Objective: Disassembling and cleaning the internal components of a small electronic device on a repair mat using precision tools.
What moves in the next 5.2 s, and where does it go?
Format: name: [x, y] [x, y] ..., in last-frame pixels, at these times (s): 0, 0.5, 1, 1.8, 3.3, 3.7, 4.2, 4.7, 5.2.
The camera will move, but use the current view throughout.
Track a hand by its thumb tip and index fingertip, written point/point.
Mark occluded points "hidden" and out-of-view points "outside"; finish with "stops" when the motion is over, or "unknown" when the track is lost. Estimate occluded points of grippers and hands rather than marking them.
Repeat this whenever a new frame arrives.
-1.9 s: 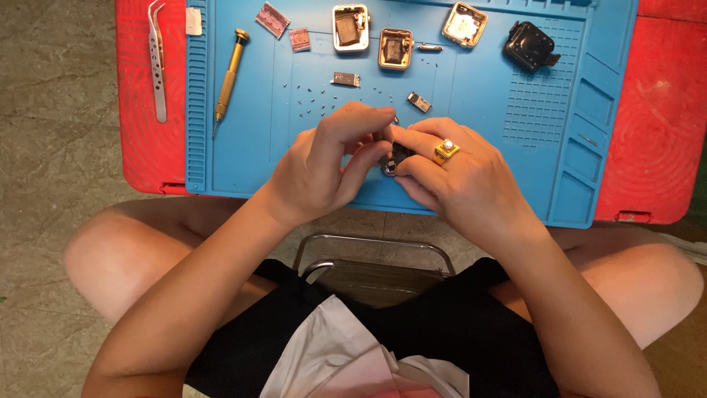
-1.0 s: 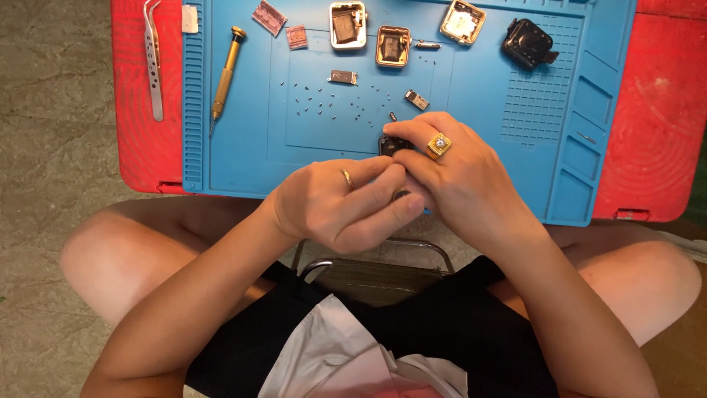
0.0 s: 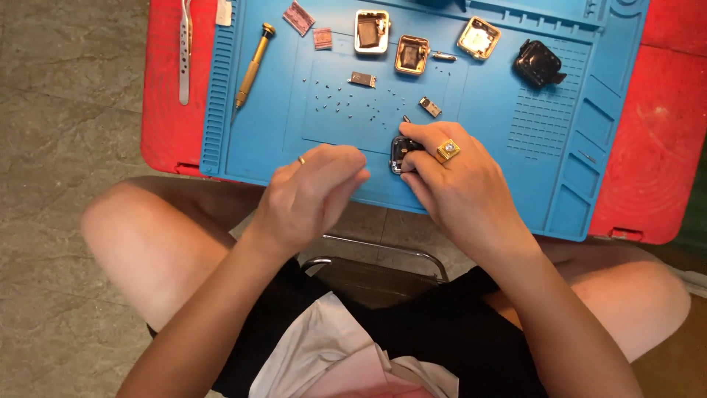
bronze precision screwdriver: hidden hidden hidden hidden [319, 110] [349, 123] [369, 124] stops
left hand: [359, 173]/[355, 162] [383, 173]/[372, 137] [385, 170]/[378, 152] [388, 173]/[376, 150] [337, 122]/[313, 64] [367, 131]/[327, 73] [388, 132]/[355, 77] stops

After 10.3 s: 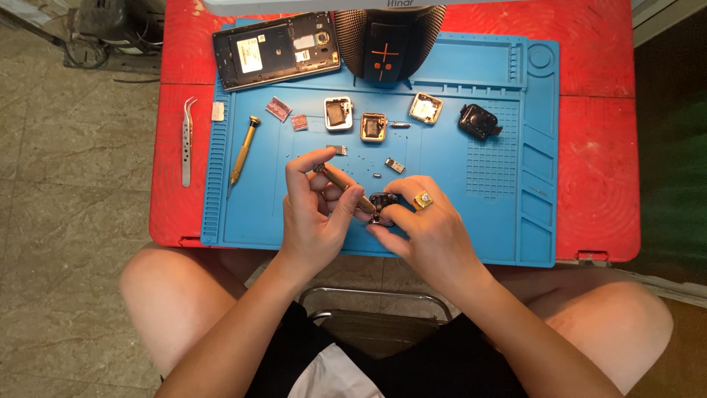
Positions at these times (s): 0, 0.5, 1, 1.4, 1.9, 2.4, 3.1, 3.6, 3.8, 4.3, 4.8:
bronze precision screwdriver: [345, 188] [320, 185] [323, 189] [323, 190] [328, 195] [333, 202] [294, 185] [339, 212] [350, 215] [361, 215] [363, 216]
left hand: [359, 189]/[333, 154] [329, 185]/[298, 150] [333, 189]/[304, 156] [334, 190]/[305, 157] [340, 195]/[312, 162] [351, 206]/[326, 175] [306, 179]/[273, 147] [352, 211]/[331, 193] [361, 216]/[345, 202] [365, 225]/[352, 212] [365, 225]/[354, 215]
right hand: [380, 222]/[389, 224] [391, 221]/[391, 224] [388, 221]/[392, 223] [387, 221]/[390, 223] [384, 220]/[385, 222] [383, 220]/[386, 225] [386, 222]/[387, 224] [386, 211]/[390, 227] [386, 210]/[389, 223] [388, 207]/[401, 227] [392, 206]/[401, 227]

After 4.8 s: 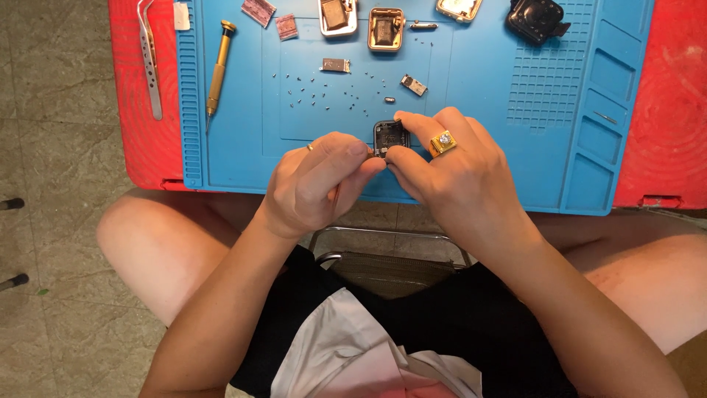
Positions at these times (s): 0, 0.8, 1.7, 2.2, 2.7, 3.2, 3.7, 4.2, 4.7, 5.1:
bronze precision screwdriver: [368, 153] hidden hidden hidden hidden hidden [279, 103] [273, 29] [313, 30] [316, 30]
open dark smartwatch case with internals: [391, 138] [391, 139] [392, 136] [391, 136] [390, 136] [392, 136] [395, 146] [399, 152] [403, 148] [405, 145]
left hand: [372, 164]/[355, 151] [380, 163]/[370, 150] [401, 158]/[417, 157] [378, 148]/[404, 148] [367, 157]/[402, 155] [379, 162]/[409, 172] [287, 102]/[213, 34] [300, 48]/outside [328, 41]/outside [325, 38]/outside
right hand: [407, 139]/[417, 166] [408, 140]/[414, 165] [397, 150]/[407, 150] [399, 152]/[411, 153] [415, 156]/[412, 161] [405, 157]/[411, 163] [401, 159]/[410, 165] [400, 169]/[402, 133] [404, 173]/[401, 118] [389, 162]/[410, 119]

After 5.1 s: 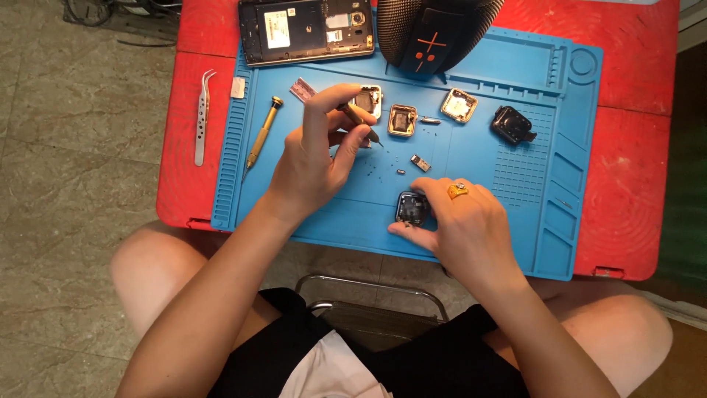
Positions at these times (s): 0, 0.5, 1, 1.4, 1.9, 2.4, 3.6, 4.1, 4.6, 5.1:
bronze precision screwdriver: [359, 121] [374, 151] [375, 150] [378, 153] [382, 159] [409, 183] hidden hidden hidden [426, 185]
left hand: [363, 125]/[354, 88] [372, 155]/[350, 109] [375, 152]/[354, 109] [375, 156]/[356, 114] [378, 164]/[357, 119] [407, 185]/[408, 164] [406, 185]/[414, 173] [416, 187]/[437, 179] [424, 185]/[443, 178] [422, 185]/[444, 168]
right hand: [397, 221]/[418, 189] [409, 195]/[412, 183] [415, 190]/[416, 193] [415, 189]/[415, 196] [423, 194]/[429, 190] [420, 194]/[422, 197] [419, 195]/[426, 202] [419, 202]/[430, 203] [420, 194]/[430, 205] [422, 200]/[425, 202]

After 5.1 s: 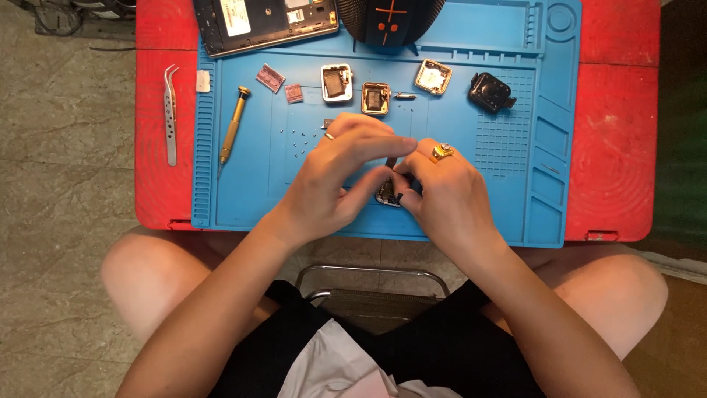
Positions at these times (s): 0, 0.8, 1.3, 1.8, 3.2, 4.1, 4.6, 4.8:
bronze precision screwdriver: [391, 161] [349, 143] [201, 116] [203, 124] [198, 136] [198, 136] [198, 136] hidden
left hand: [393, 163]/[412, 143] [359, 159]/[352, 122] [206, 130]/[207, 97] [204, 137]/[201, 108] [381, 121]/[369, 134] [363, 124]/[357, 133] [362, 104]/[363, 113] [295, 76]/[297, 83]
right hand: [403, 180]/[406, 181] [401, 171]/[401, 178] [497, 313]/[494, 326] [498, 368]/[494, 383] [427, 166]/[414, 152] [405, 207]/[399, 173] [406, 212]/[397, 172] [407, 215]/[400, 173]

